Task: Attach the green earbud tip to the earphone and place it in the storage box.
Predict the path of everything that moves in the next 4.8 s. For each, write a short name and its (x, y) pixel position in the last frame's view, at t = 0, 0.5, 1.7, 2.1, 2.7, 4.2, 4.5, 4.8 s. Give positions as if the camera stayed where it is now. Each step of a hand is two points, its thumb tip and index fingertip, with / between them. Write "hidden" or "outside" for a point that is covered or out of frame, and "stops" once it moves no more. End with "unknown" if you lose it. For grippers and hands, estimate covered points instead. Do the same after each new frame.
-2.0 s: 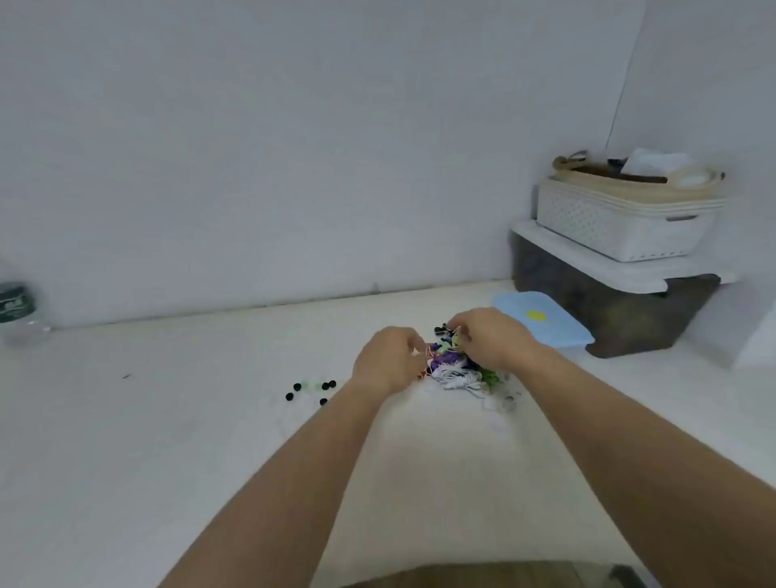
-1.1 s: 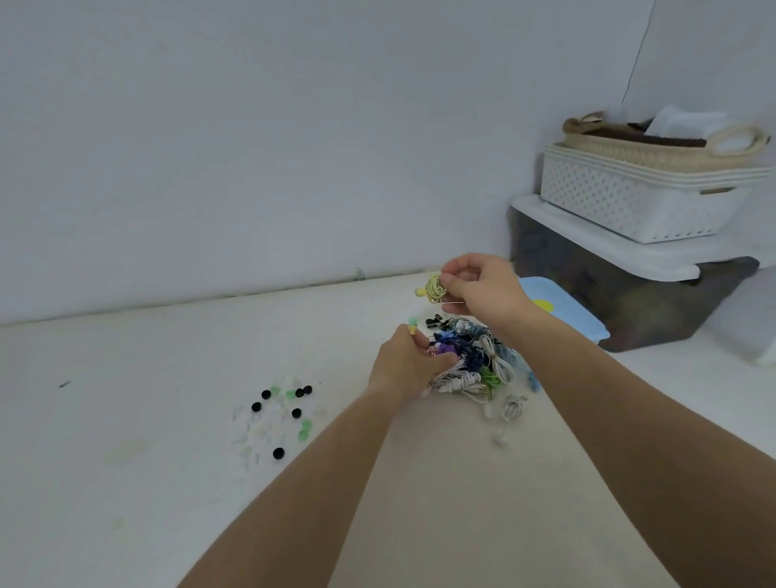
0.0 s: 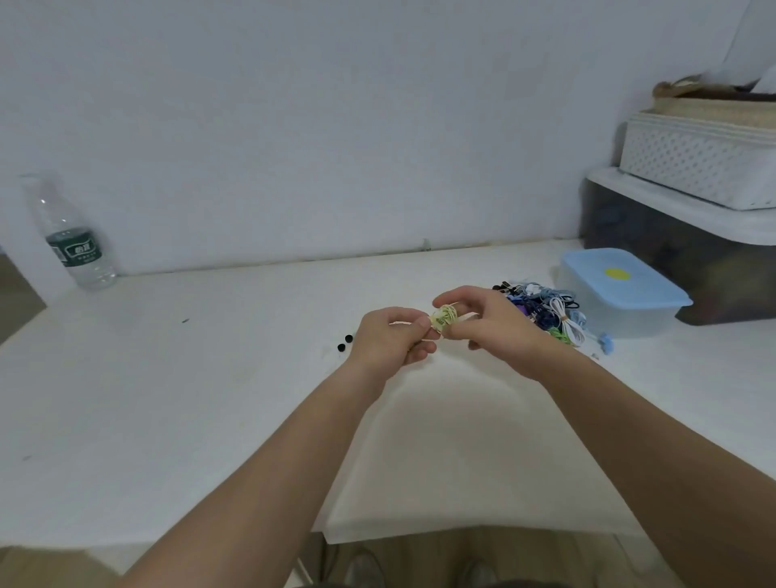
yellow-green coiled earphone: (445, 318) (454, 331) (415, 339) stops
green earbud tip: (356, 337) (356, 337) (356, 337) hidden hidden (385, 313) stops
left hand: (424, 322)/(427, 324) (446, 332)/(446, 329) (360, 306)/(369, 302) (355, 335)/(359, 336) (362, 313)/(363, 308) (380, 319)/(380, 308) (387, 323)/(388, 315) (386, 321)/(388, 313)
right hand: (440, 331)/(432, 306) (451, 364)/(465, 353) (416, 293)/(415, 290) (395, 305)/(389, 298) (387, 314)/(382, 310) (397, 313)/(390, 313) stops

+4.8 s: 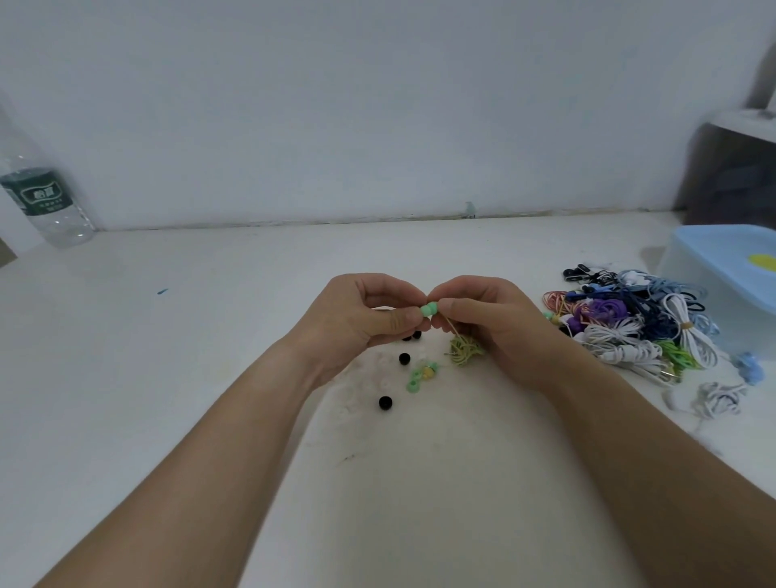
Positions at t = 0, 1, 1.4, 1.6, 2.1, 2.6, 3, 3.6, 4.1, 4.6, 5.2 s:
yellow-green coiled earphone: (463, 349) (463, 350) (464, 350) (464, 349) (463, 350) (462, 351) (462, 350) (463, 349) (469, 350) (496, 343) (495, 340)
green earbud tip: (426, 310) (424, 315) (423, 316) (421, 314) (425, 310) (427, 311) (427, 304) (446, 300) (458, 294) (478, 273) (498, 245)
left hand: (424, 316)/(425, 302) (422, 323)/(423, 311) (419, 322)/(419, 308) (418, 319)/(417, 305) (419, 315)/(423, 302) (418, 316)/(421, 305) (417, 307)/(422, 295) (438, 301)/(437, 298) (452, 299)/(449, 292) (472, 349)/(463, 336) (493, 339)/(484, 333)
right hand: (440, 308)/(425, 307) (438, 315)/(424, 311) (430, 318)/(424, 312) (430, 314)/(424, 309) (437, 311)/(428, 306) (439, 313)/(428, 307) (437, 305)/(428, 299) (454, 300)/(445, 300) (466, 294)/(458, 293) (491, 273)/(481, 271) (502, 253)/(495, 254)

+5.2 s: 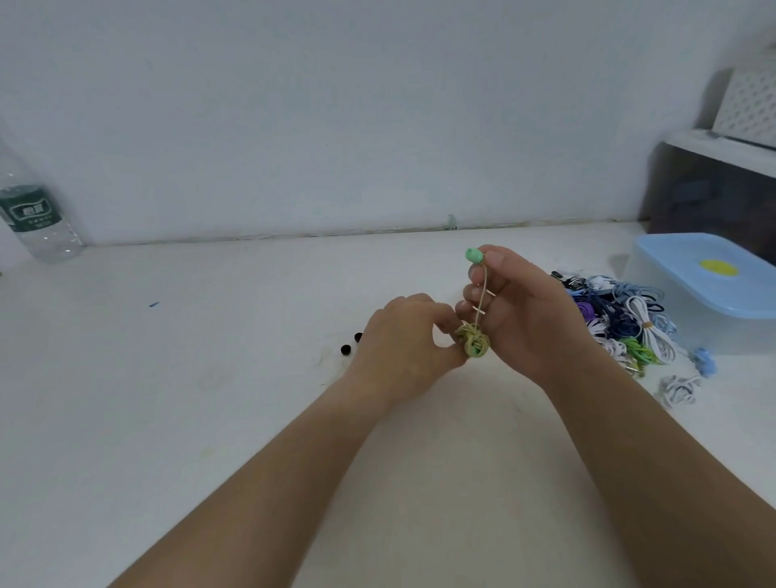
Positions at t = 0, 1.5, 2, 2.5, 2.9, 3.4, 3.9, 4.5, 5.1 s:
yellow-green coiled earphone: (474, 342) (440, 351) (441, 351) (439, 352) stops
left hand: (473, 342)/(464, 336) (384, 328)/(389, 333) (386, 308)/(392, 312) (403, 315)/(409, 303) (401, 317)/(409, 304) (404, 316)/(410, 304) (408, 322)/(408, 308) stops
right hand: (477, 262)/(470, 263) (426, 314)/(422, 307) (424, 317)/(424, 311) (429, 311)/(425, 305) (430, 309)/(425, 304) (431, 310)/(423, 305) (432, 311)/(420, 305) stops

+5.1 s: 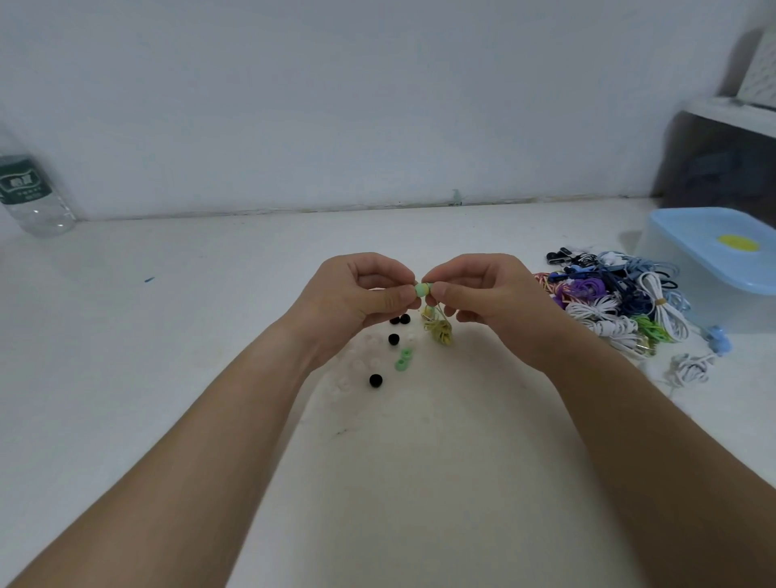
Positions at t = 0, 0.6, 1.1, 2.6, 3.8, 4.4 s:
yellow-green coiled earphone: (439, 326) (439, 328) (429, 312) (659, 280) (678, 254) (746, 313)
green earbud tip: (421, 290) (431, 283) (428, 268) hidden hidden hidden
blue box lid with yellow sticker: (731, 245) (731, 245) (731, 245) (743, 245) outside outside
left hand: (414, 297)/(412, 284) (437, 288)/(430, 273) (427, 273)/(441, 266) (696, 268)/(723, 273) (706, 215)/(727, 236) outside/(763, 199)
right hand: (432, 290)/(424, 285) (440, 284)/(436, 282) (420, 325)/(423, 290) (755, 275)/(752, 241) outside outside

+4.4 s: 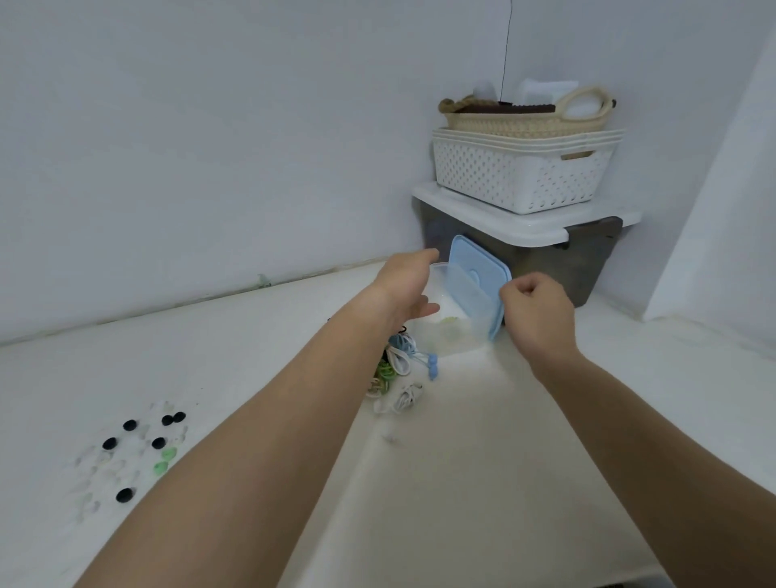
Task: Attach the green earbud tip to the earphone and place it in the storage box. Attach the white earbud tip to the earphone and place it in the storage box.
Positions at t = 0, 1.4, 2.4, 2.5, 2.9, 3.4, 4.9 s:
white coiled earphone: hidden (337, 313) (263, 443) (257, 442) (255, 444) (254, 425) (238, 403)
left hand: (436, 252)/(429, 260) (324, 390)/(327, 370) (216, 430)/(220, 418) (224, 431)/(225, 420) (218, 433)/(209, 418) (227, 443)/(217, 430) (137, 367)/(142, 357)
right hand: (509, 291)/(504, 294) (349, 298)/(348, 302) (252, 416)/(237, 419) (236, 422)/(226, 415) (219, 432)/(226, 426) (231, 378)/(232, 387) (199, 370)/(192, 374)

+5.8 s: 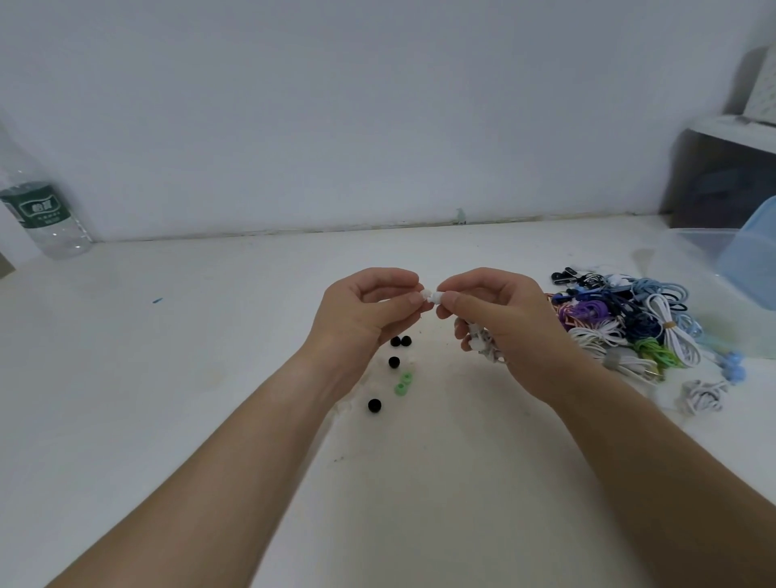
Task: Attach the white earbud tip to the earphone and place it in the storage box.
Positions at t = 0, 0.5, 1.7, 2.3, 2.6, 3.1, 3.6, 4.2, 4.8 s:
white coiled earphone: (484, 342) (484, 341) (485, 340) (481, 340) (485, 336) (473, 371) (461, 357) (452, 363) (451, 362)
white earbud tip: (427, 295) (430, 295) (435, 289) (434, 286) (447, 278) hidden hidden hidden hidden
left hand: (421, 299)/(417, 283) (420, 300)/(419, 286) (424, 301)/(419, 287) (425, 296)/(419, 285) (443, 301)/(432, 294) (463, 328)/(443, 329) (437, 313)/(444, 311) (410, 349)/(424, 351) (397, 345)/(425, 348)
right hand: (444, 298)/(439, 296) (447, 295)/(443, 293) (447, 289)/(449, 290) (448, 287)/(448, 287) (452, 280)/(452, 280) (465, 317)/(456, 318) (453, 311)/(434, 303) (449, 310)/(440, 305) (445, 312)/(439, 310)

